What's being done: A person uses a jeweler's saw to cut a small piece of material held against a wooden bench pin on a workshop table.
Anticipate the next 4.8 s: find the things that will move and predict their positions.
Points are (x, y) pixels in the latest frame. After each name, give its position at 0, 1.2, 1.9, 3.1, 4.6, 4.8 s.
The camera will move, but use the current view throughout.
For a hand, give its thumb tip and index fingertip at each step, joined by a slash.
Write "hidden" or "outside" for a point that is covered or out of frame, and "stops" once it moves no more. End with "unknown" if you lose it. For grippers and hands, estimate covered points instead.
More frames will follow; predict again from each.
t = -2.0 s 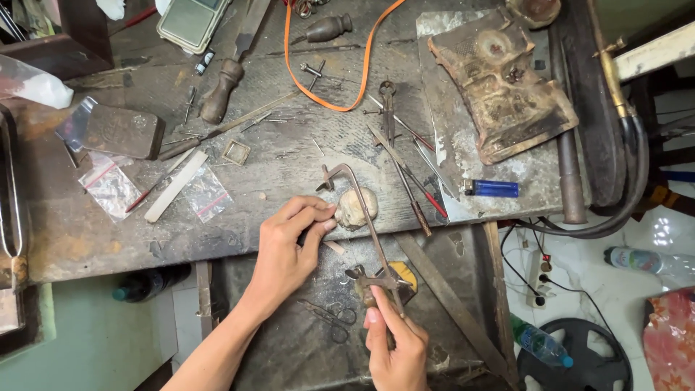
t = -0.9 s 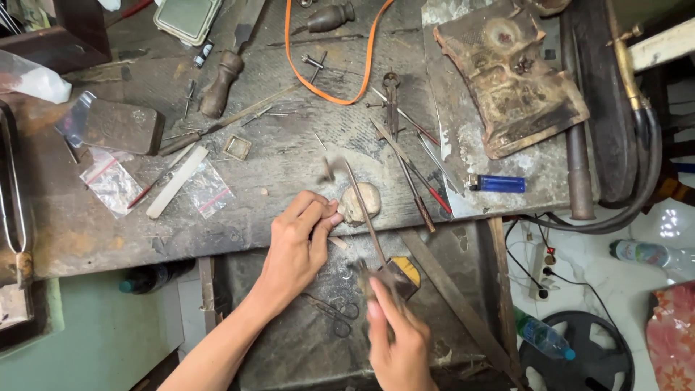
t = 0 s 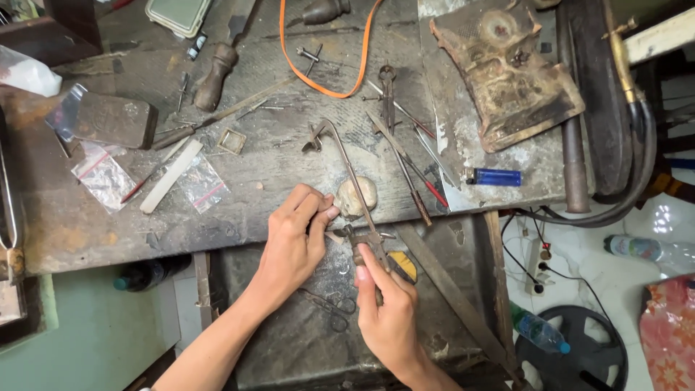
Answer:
jeweler's saw with wooden handle: (361, 200) (375, 234) (373, 227) (370, 206) (375, 225) (374, 229)
left hand: (329, 205)/(324, 221) (331, 207)/(329, 214) (332, 207)/(325, 219) (333, 207)/(334, 201) (329, 206)/(330, 213) (331, 207)/(330, 213)
right hand: (362, 273)/(362, 246) (371, 303)/(373, 276) (369, 299)/(369, 274) (371, 277)/(371, 252) (373, 297)/(371, 271) (376, 303)/(376, 276)

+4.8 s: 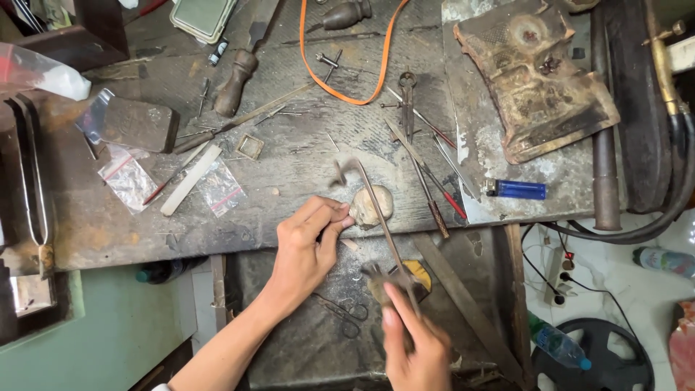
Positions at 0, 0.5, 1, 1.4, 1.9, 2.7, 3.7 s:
jeweler's saw with wooden handle: (389, 239) (383, 222) (391, 244) (394, 251) (393, 248) (390, 236) (425, 245)
right hand: (388, 316)/(389, 288) (382, 295)/(381, 265) (386, 318)/(387, 288) (389, 323)/(392, 297) (390, 323)/(391, 295) (387, 309)/(386, 280) (411, 320)/(414, 300)

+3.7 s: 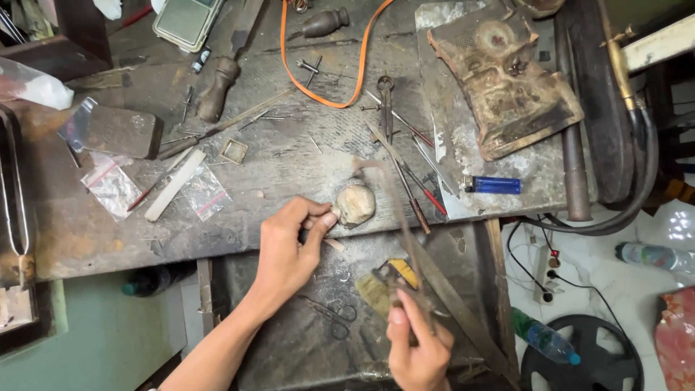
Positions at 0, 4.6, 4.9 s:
jeweler's saw with wooden handle: (408, 243) (442, 242) (447, 232)
small silver ring: (333, 212) (315, 200) (315, 200)
right hand: (396, 317)/(399, 297) (425, 301)/(420, 287) (422, 290)/(426, 278)

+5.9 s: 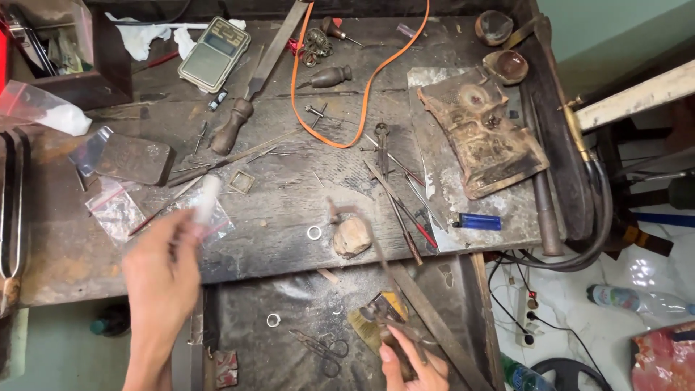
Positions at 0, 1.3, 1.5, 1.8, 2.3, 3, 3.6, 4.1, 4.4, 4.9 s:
jeweler's saw with wooden handle: (391, 285) (423, 266) (407, 262) (368, 264) (366, 249) (363, 250) (371, 261) (386, 262) (382, 264) (377, 269)
small silver ring: (314, 232) (331, 235) (331, 233) (334, 243) (334, 242) (333, 243) (335, 243) (338, 233) (336, 236) (334, 243)
white wax stick: (204, 204) (187, 207) stops
left hand: (199, 234)/(199, 217) (331, 241)/(335, 230) (332, 241)/(331, 224) (337, 252)/(335, 241) (330, 247)/(331, 240) (328, 246)/(330, 247) (328, 247)/(331, 247) (333, 241)/(331, 245) (332, 241)/(330, 244) (326, 247)/(328, 249)
right hand: (387, 346)/(392, 331) (398, 343)/(426, 306) (390, 343)/(411, 300) (376, 333)/(377, 315) (366, 315)/(367, 293) (361, 320)/(362, 296) (371, 332)/(369, 306) (384, 327)/(381, 302) (381, 332)/(379, 303) (375, 337)/(374, 309)

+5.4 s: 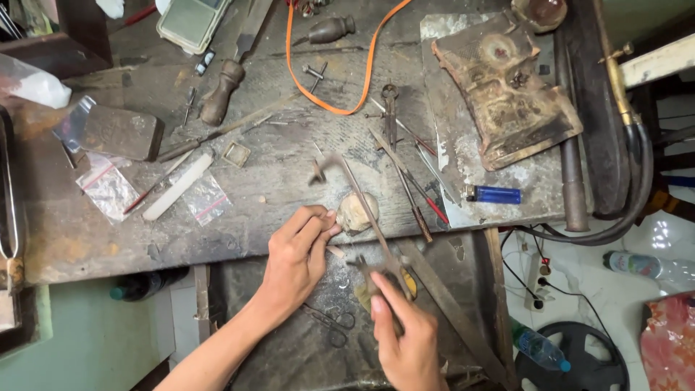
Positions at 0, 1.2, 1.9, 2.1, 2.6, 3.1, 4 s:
jeweler's saw with wooden handle: (378, 234) (377, 232) (384, 252) (376, 230) (383, 252) (373, 227) (375, 233)
right hand: (378, 306)/(376, 277) (377, 307)/(375, 278) (378, 322)/(378, 294) (373, 307)/(373, 278) (377, 319)/(377, 291) (369, 304)/(370, 276) (371, 310)/(373, 281)

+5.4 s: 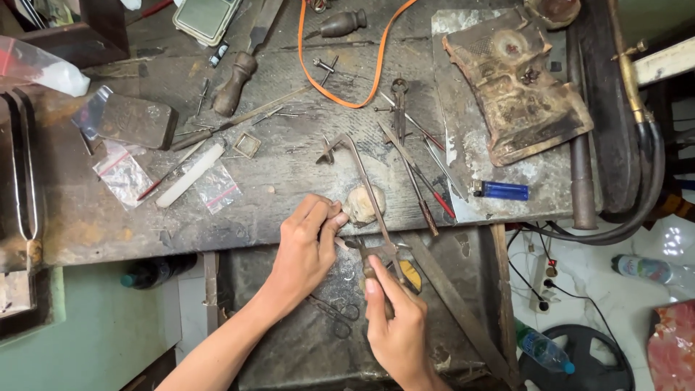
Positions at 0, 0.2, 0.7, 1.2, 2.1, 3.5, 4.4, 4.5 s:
jeweler's saw with wooden handle: (378, 215) (389, 246) (389, 242) (387, 240) (383, 245) (381, 238) (437, 227) (437, 227)
left hand: (337, 215)/(332, 228) (338, 215)/(333, 228) (338, 217)/(340, 216) (336, 216)/(334, 225) (336, 216)/(334, 225) (336, 217)/(331, 229) (339, 218)/(338, 215) (339, 219)/(341, 211)
right hand: (370, 294)/(373, 265) (379, 313)/(380, 286) (383, 314)/(384, 286) (380, 311)/(381, 282) (375, 311)/(376, 283) (372, 309)/(374, 283) (407, 297)/(414, 276) (407, 298)/(415, 277)

